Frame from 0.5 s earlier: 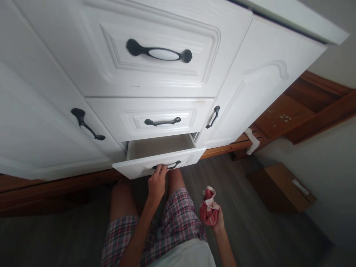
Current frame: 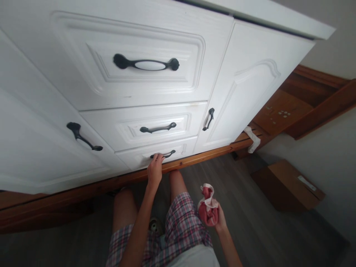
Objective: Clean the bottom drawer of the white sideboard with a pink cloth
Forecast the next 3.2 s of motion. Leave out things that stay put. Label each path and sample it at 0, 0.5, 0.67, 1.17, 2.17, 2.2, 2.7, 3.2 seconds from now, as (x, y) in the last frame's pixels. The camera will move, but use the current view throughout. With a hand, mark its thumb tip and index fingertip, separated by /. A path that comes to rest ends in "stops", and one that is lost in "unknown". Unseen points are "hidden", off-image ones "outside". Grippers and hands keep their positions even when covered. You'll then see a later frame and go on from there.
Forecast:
pink cloth with white trim: (209, 210) (206, 210) (205, 205) (207, 208) (197, 161) (197, 159) (157, 148) (145, 164)
left hand: (163, 158)/(164, 158) (159, 155)/(161, 153) (149, 148)/(151, 142) (154, 139)/(156, 128) (148, 139)/(156, 128) (148, 139)/(156, 128) (113, 163)/(122, 153) (90, 196)/(96, 188)

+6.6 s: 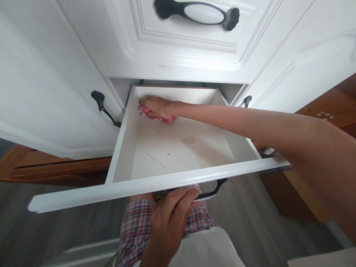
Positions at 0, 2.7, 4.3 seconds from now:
pink cloth with white trim: (152, 113) (208, 130) (127, 148)
white drawer with black handle: (181, 185) (189, 175) (191, 174)
right hand: (147, 115)/(147, 113) (208, 133)/(195, 126) (124, 164)/(129, 143)

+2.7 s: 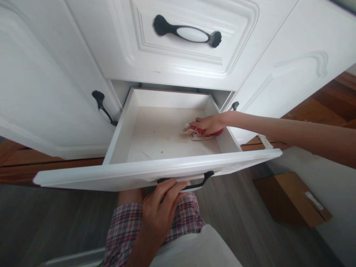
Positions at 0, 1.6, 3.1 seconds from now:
pink cloth with white trim: (200, 132) (123, 144) (202, 102)
right hand: (200, 135)/(189, 128) (118, 159)/(124, 140) (187, 108)/(182, 109)

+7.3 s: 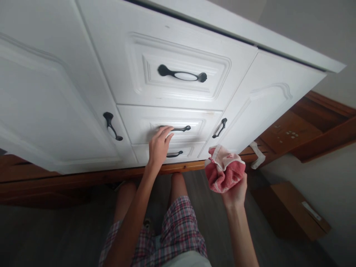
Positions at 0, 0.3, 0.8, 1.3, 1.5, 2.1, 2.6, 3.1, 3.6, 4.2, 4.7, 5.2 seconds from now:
pink cloth with white trim: (224, 170) (169, 104) (138, 137) (212, 111) (163, 100) (148, 127) (175, 139) (197, 139) (193, 141) (187, 187) (221, 163) (271, 129)
left hand: (171, 134)/(174, 130) (140, 162)/(146, 157) (118, 200)/(124, 196) (129, 218)/(136, 215) (130, 216)/(136, 211) (138, 190)/(143, 187) (142, 177)/(150, 173) (147, 174)/(153, 172) (154, 179)/(159, 179) (145, 162)/(150, 160) (173, 79)/(176, 68) (180, 74)/(177, 73)
right hand: (236, 165)/(227, 162) (166, 112)/(170, 94) (136, 143)/(131, 143) (205, 118)/(209, 113) (162, 109)/(162, 105) (139, 136)/(135, 135) (169, 144)/(165, 143) (196, 143)/(192, 140) (193, 146)/(190, 143) (189, 181)/(188, 179) (221, 158)/(223, 159) (272, 129)/(274, 136)

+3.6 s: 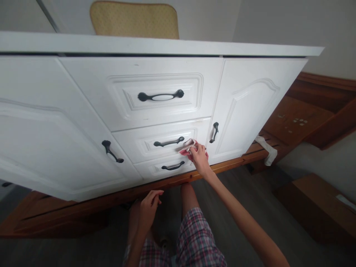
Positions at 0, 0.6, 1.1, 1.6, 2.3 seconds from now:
pink cloth with white trim: (191, 150) (193, 198) (219, 168) (256, 127) (224, 156)
left hand: (158, 194)/(163, 193) (145, 179)/(150, 176) (151, 103)/(152, 92) (156, 97)/(155, 96) (154, 116)/(154, 98)
right hand: (192, 154)/(188, 152) (193, 191)/(193, 189) (218, 163)/(222, 163) (256, 127)/(262, 133) (221, 155)/(226, 152)

